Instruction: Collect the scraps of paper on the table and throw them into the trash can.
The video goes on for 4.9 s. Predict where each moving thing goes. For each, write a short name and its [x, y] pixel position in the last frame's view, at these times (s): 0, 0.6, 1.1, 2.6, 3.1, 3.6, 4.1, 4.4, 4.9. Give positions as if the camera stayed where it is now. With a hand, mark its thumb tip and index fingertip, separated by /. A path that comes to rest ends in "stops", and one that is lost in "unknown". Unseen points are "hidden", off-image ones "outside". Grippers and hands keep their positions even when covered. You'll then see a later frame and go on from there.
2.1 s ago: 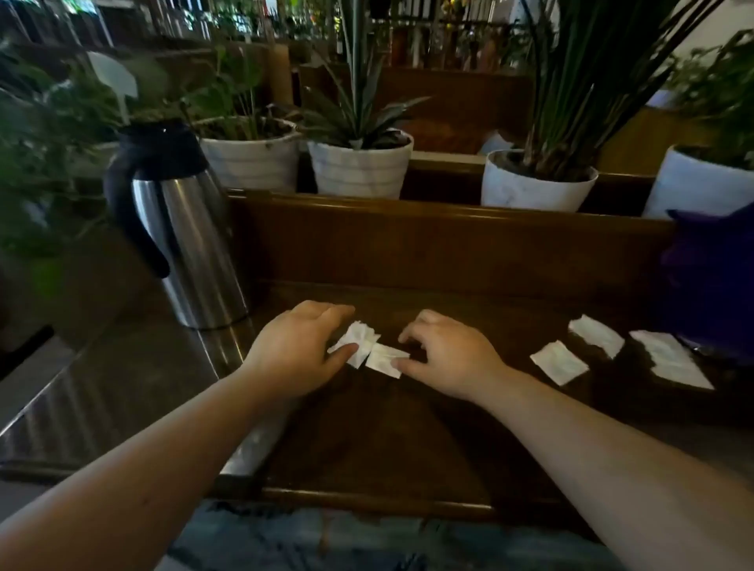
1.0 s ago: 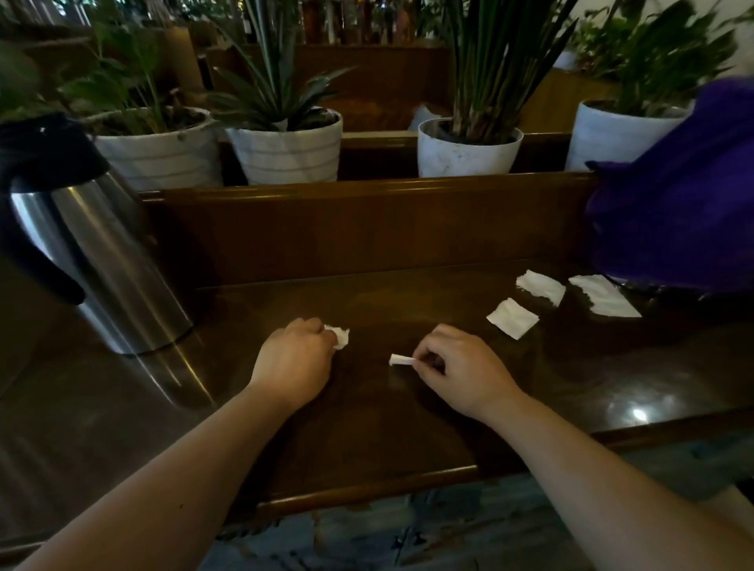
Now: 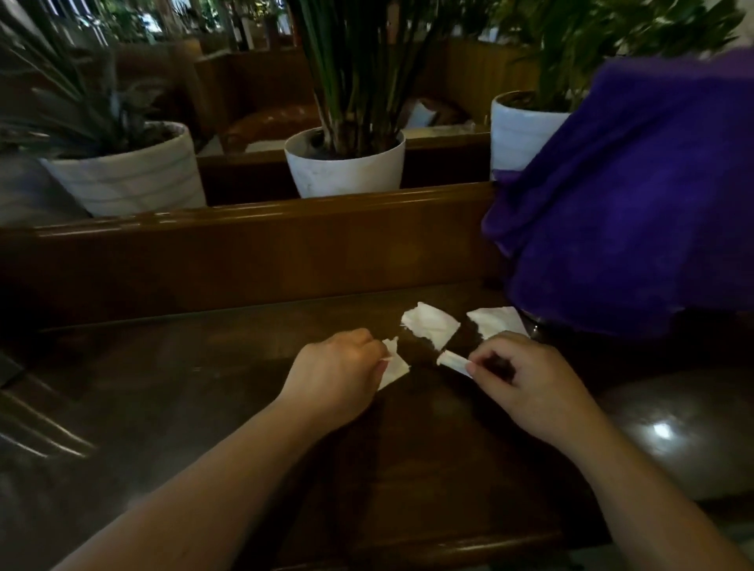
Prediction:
small folded white paper scrap: [455, 363] [504, 335] [509, 344] outside outside outside hidden hidden hidden
torn white paper scrap: [430, 324] [430, 324] [441, 323] outside outside outside outside outside hidden
large torn white paper scrap: [498, 323] [499, 329] [495, 325] outside outside outside outside outside outside
left hand: [390, 356]/[396, 345] [393, 366]/[398, 349] [444, 319]/[444, 306] outside outside outside outside outside outside
right hand: [464, 367]/[459, 365] [509, 333]/[508, 332] [498, 342]/[499, 340] outside outside outside outside outside outside

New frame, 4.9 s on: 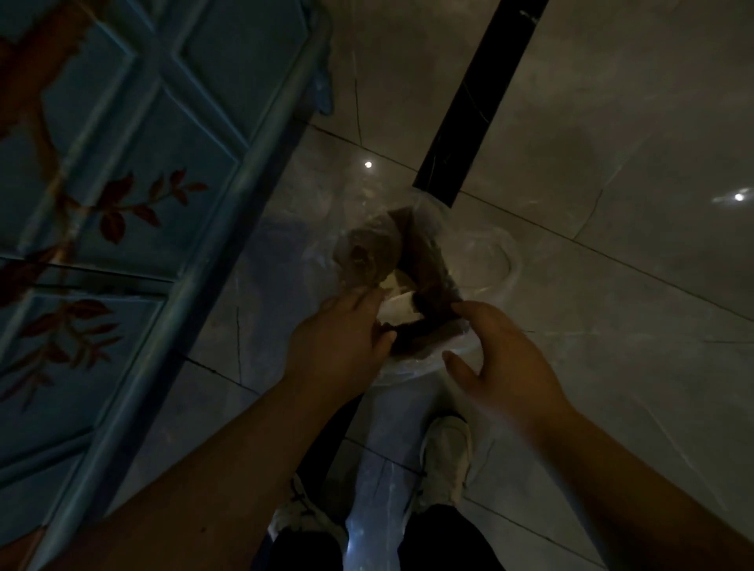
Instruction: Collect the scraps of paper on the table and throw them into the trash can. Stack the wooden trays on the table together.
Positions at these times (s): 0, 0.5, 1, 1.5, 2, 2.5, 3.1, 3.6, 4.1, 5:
right hand: [445, 357]/[450, 305] outside unknown

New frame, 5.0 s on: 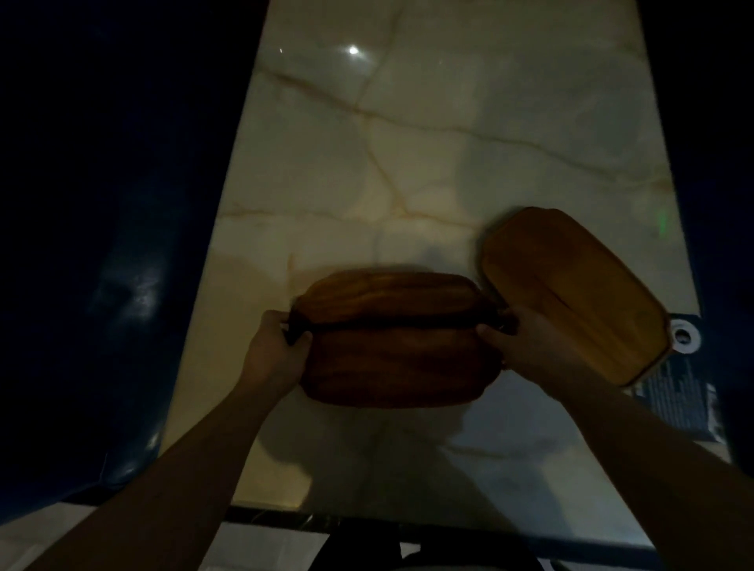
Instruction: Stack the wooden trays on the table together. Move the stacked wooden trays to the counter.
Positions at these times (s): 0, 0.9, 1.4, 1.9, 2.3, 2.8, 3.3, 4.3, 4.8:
wooden tray with dark stripe: [397, 338] [578, 301] [576, 298] [573, 295] [570, 299] [575, 291] [498, 321] hidden hidden
left hand: [309, 327]/[292, 315] [515, 231]/[516, 216] [515, 227]/[509, 213] [505, 218]/[512, 207] [513, 221]/[500, 221] [490, 228]/[482, 222] [325, 343]/[339, 320] unknown
right hand: [478, 324]/[491, 316] [656, 360]/[650, 368] [655, 354]/[649, 363] [652, 354]/[646, 358] [654, 352]/[647, 362] [673, 314]/[664, 314] [610, 234]/[613, 260] unknown

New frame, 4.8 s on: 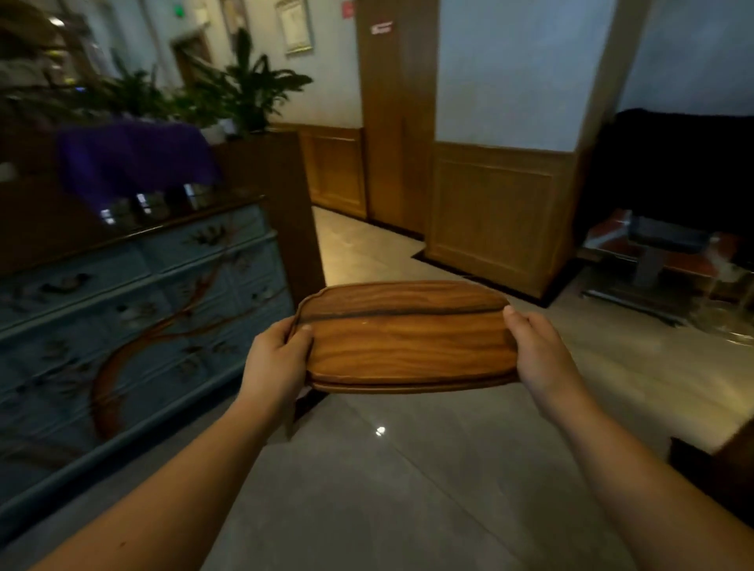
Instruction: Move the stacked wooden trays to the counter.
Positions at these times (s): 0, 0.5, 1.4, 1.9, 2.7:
wooden tray with dark stripe: [408, 334] [217, 308] [15, 258] outside outside
plain wooden tray: [408, 387] [228, 347] [26, 284] outside outside
left hand: [309, 323]/[322, 324] [120, 322]/[136, 319] outside outside outside
right hand: [511, 301]/[501, 316] [285, 264]/[293, 278] [77, 237]/[88, 240] [18, 204]/[29, 208] outside/[26, 230]

